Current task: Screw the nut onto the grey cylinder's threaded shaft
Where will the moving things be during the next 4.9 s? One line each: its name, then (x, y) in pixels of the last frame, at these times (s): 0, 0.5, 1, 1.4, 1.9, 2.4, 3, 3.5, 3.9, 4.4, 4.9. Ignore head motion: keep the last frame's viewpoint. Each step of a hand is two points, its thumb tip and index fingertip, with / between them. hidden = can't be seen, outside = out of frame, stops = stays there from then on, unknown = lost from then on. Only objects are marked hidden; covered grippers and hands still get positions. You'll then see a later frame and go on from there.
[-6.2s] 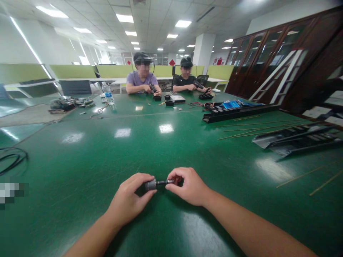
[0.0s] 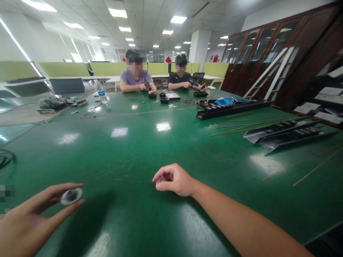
right hand: (155, 190)/(153, 182) (163, 181)/(156, 166) (163, 180)/(158, 169) (160, 182)/(155, 172) (159, 182)/(156, 178) (158, 182)/(156, 178) (159, 181)/(156, 178) (158, 181)/(157, 178) (158, 179)/(157, 177) (159, 178)/(158, 176) (159, 176)/(159, 175)

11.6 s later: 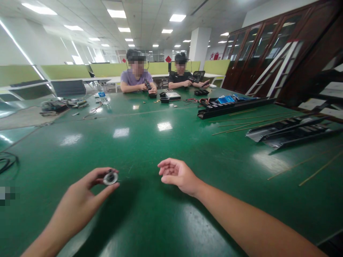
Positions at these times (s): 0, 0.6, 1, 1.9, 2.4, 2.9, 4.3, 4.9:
grey cylinder with threaded shaft: (110, 177) (152, 173) (154, 176) (154, 177) (154, 177) (154, 177) (152, 175) (151, 174)
left hand: (127, 182)/(125, 169) (153, 179)/(152, 170) (155, 181)/(155, 172) (156, 182)/(156, 172) (155, 182)/(155, 172) (154, 181)/(155, 172) (152, 180)/(152, 170) (151, 178)/(151, 169)
right hand: (161, 182)/(159, 168) (165, 180)/(160, 166) (161, 181)/(157, 172) (160, 179)/(157, 177) (161, 180)/(158, 177) (160, 179)/(159, 177) (161, 177)/(160, 175) (163, 174)/(162, 173)

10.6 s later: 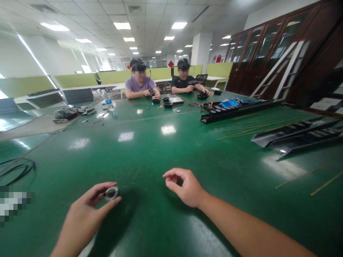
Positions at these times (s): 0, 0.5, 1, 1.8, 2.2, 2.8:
grey cylinder with threaded shaft: (111, 193) (157, 180) (158, 177) stops
left hand: (120, 196)/(114, 187) (158, 184)/(160, 178) (159, 180)/(162, 171) (159, 183)/(159, 176) stops
right hand: (166, 183)/(163, 179) (173, 182)/(165, 167) (169, 182)/(163, 169) (167, 182)/(162, 174) (165, 182)/(162, 177) (165, 181)/(162, 177)

